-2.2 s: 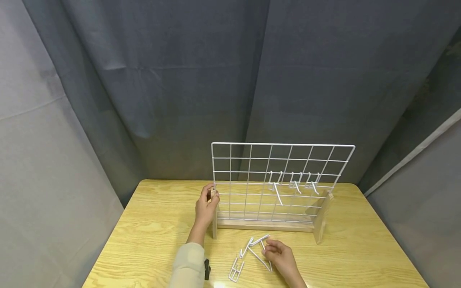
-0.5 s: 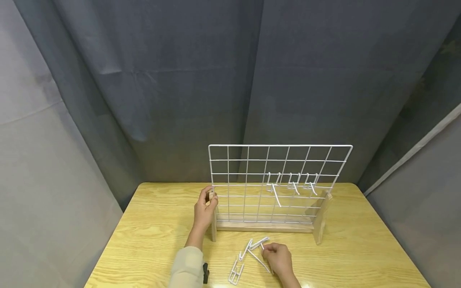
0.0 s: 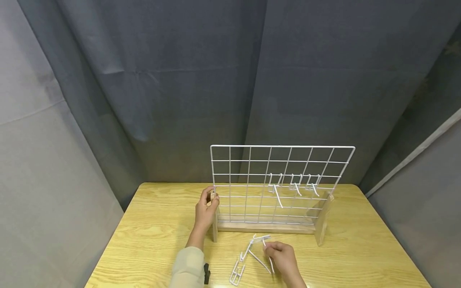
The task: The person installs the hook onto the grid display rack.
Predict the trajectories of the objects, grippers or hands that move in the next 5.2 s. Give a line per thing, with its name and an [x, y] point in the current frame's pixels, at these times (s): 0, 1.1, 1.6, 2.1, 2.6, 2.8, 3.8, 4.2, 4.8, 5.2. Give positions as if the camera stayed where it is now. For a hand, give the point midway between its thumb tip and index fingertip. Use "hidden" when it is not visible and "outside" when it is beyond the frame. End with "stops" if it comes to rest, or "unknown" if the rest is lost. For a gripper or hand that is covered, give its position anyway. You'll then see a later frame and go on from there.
long white wire hook: [265, 245] [258, 202] [260, 192] [260, 188] stops
right hand: [270, 243] [264, 204] [267, 191] [265, 186] [262, 188] [262, 189] [264, 209] [264, 220] [267, 234] [267, 242]

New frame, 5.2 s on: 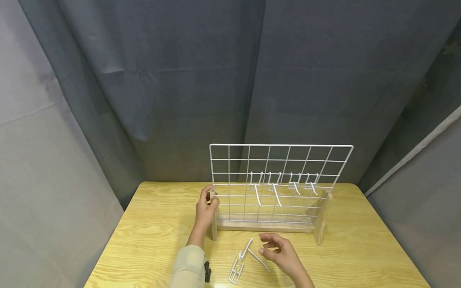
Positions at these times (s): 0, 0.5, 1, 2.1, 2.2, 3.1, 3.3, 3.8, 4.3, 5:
long white wire hook: [250, 251] [250, 251] [250, 251] [250, 251] [249, 250] [250, 244] [250, 238] [244, 221] [241, 204] [239, 190]
right hand: [266, 241] [265, 247] [261, 249] [258, 254] [258, 253] [258, 246] [255, 239] [250, 224] [247, 205] [245, 191]

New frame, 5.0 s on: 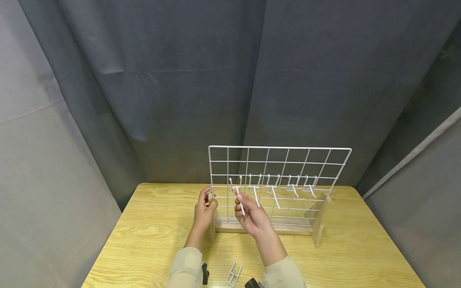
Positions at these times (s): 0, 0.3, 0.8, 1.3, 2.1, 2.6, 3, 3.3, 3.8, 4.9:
right hand: [244, 193] [243, 190] [243, 188] [243, 189] [244, 213] [244, 231] [241, 249] [240, 263] [241, 269] [249, 279]

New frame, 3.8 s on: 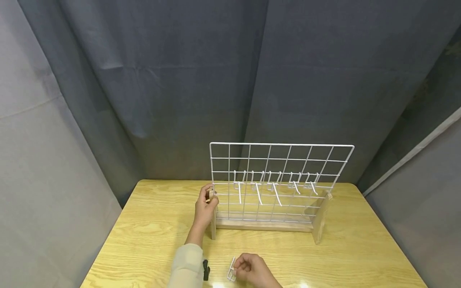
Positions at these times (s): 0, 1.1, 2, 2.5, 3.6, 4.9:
short white wire hook: [233, 270] [236, 268] [237, 273] [236, 272] [237, 265] [304, 220]
right hand: [242, 266] [250, 275] [253, 273] [248, 270] [249, 267] [310, 222]

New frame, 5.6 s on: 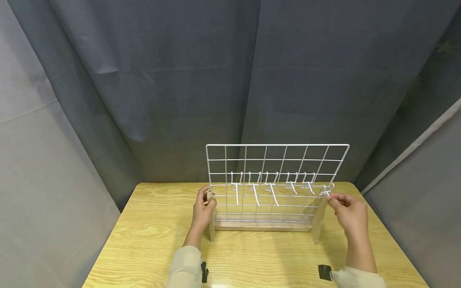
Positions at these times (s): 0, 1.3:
short white wire hook: [326, 191] [326, 180]
right hand: [333, 195] [334, 185]

